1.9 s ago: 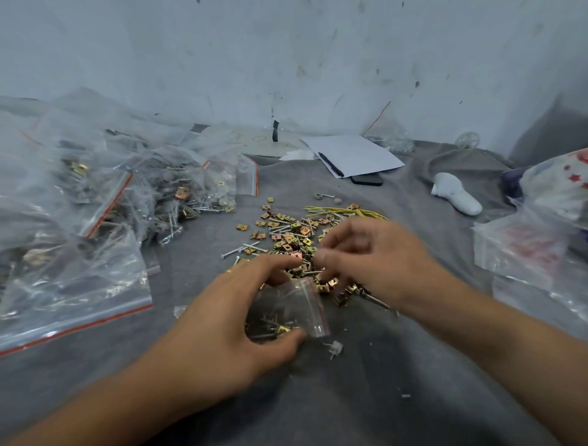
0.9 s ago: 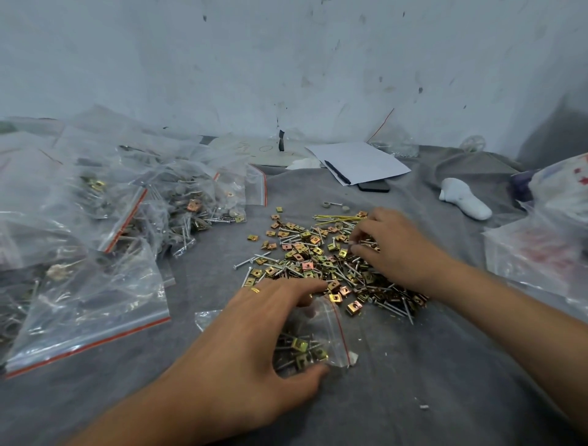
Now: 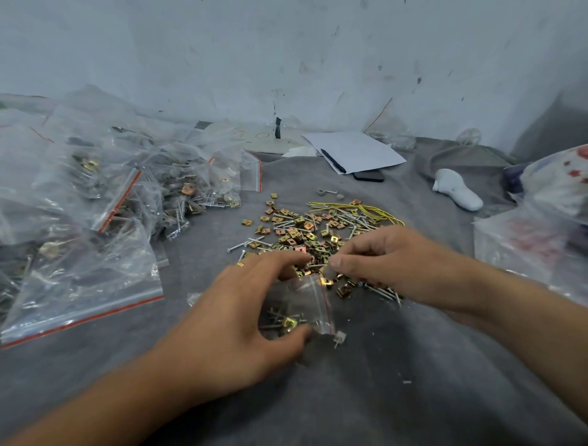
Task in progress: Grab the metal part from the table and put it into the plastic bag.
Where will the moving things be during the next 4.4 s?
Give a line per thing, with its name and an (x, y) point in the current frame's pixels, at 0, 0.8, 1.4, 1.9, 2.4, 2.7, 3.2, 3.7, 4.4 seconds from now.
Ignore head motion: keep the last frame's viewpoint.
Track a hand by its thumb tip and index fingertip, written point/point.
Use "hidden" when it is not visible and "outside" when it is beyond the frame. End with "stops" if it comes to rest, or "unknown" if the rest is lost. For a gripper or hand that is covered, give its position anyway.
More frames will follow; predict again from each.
small clear zip bag with metal parts: (299, 308) (302, 306) (307, 311) (297, 306) (299, 306) (300, 307) (308, 314) (309, 315) (278, 296)
small gray metal disc: (340, 196) (340, 193) (340, 242) hidden hidden hidden hidden hidden hidden
small gray metal ring cap: (321, 192) (321, 192) (321, 192) (321, 192) (321, 192) (321, 192) (321, 190) (353, 250) hidden
left hand: (310, 337)/(313, 259) (317, 335)/(324, 256) (318, 330)/(322, 255) (311, 330)/(319, 261) (313, 329)/(318, 260) (318, 330)/(322, 255) (320, 333)/(327, 253) (320, 333)/(327, 258) (277, 306)/(297, 264)
right hand: (329, 259)/(327, 276) (339, 197)/(339, 197) (340, 251)/(341, 244) (313, 311)/(315, 295) (310, 294)/(309, 284) (360, 220)/(358, 224) (322, 193)/(323, 192) (356, 251)/(357, 252) (305, 276)/(289, 251)

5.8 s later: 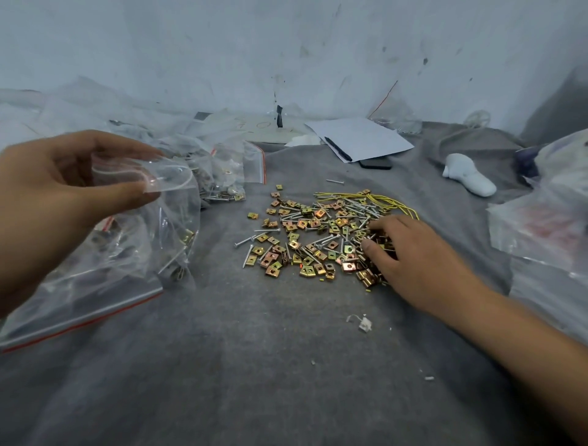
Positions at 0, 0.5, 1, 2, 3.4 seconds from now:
right hand: (365, 239)/(369, 230) (383, 245)/(381, 237) unknown

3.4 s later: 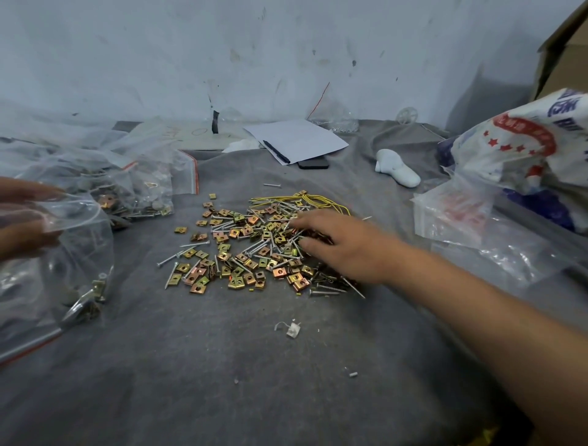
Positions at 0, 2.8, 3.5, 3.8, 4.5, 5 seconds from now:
small clear zip bag with metal parts: hidden (73, 259) (65, 256) (62, 255) (64, 257) (74, 262)
small gray metal disc: hidden hidden (273, 216) (268, 215) (248, 209) (262, 192)

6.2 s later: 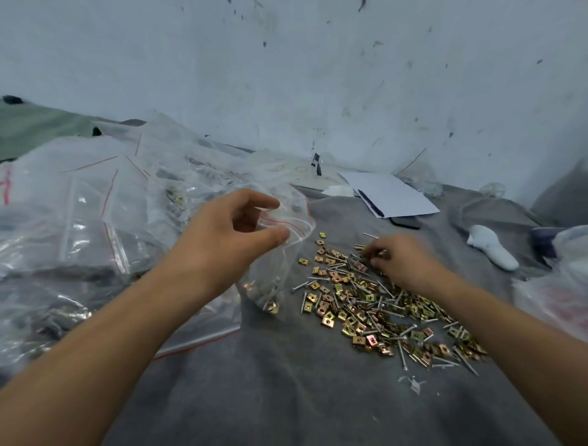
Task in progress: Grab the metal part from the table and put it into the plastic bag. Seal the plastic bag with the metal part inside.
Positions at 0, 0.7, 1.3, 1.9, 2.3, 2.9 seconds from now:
small clear zip bag with metal parts: (272, 260) (271, 271) (270, 276) (403, 339) (421, 339) (425, 349)
small gray metal disc: (367, 258) (288, 219) hidden hidden hidden hidden
left hand: (287, 232)/(281, 206) (291, 236)/(286, 214) (294, 245)/(289, 210) (378, 303)/(365, 290) (371, 284)/(351, 272) (400, 315)/(379, 293)
right hand: (372, 260)/(361, 255) (287, 212)/(293, 218) (305, 260)/(307, 254) (441, 328)/(458, 286) (483, 334)/(468, 312) (483, 325)/(468, 308)

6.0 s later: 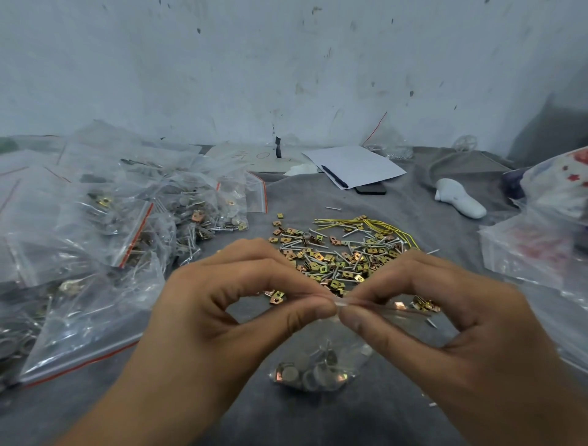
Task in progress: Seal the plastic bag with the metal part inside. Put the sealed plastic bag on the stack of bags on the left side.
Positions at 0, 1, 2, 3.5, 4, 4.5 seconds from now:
small clear zip bag with metal parts: hidden (331, 340) (313, 338) (319, 288) (337, 288) hidden

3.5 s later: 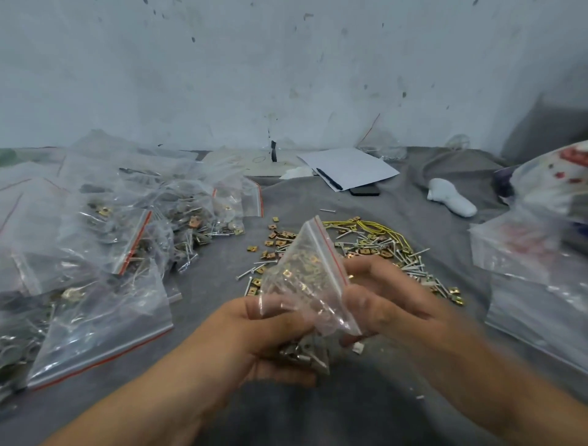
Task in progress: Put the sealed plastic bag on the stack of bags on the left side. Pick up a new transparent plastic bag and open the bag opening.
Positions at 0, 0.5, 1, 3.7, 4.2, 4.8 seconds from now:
small clear zip bag with metal parts: (308, 290) (327, 289) hidden outside hidden hidden
empty clear zip bag: (540, 326) (540, 326) (540, 326) (540, 326) (540, 326) (532, 309)
left hand: (315, 338)/(323, 327) (300, 343)/(304, 301) unknown
right hand: (351, 309)/(329, 282) (374, 278)/(360, 280) unknown

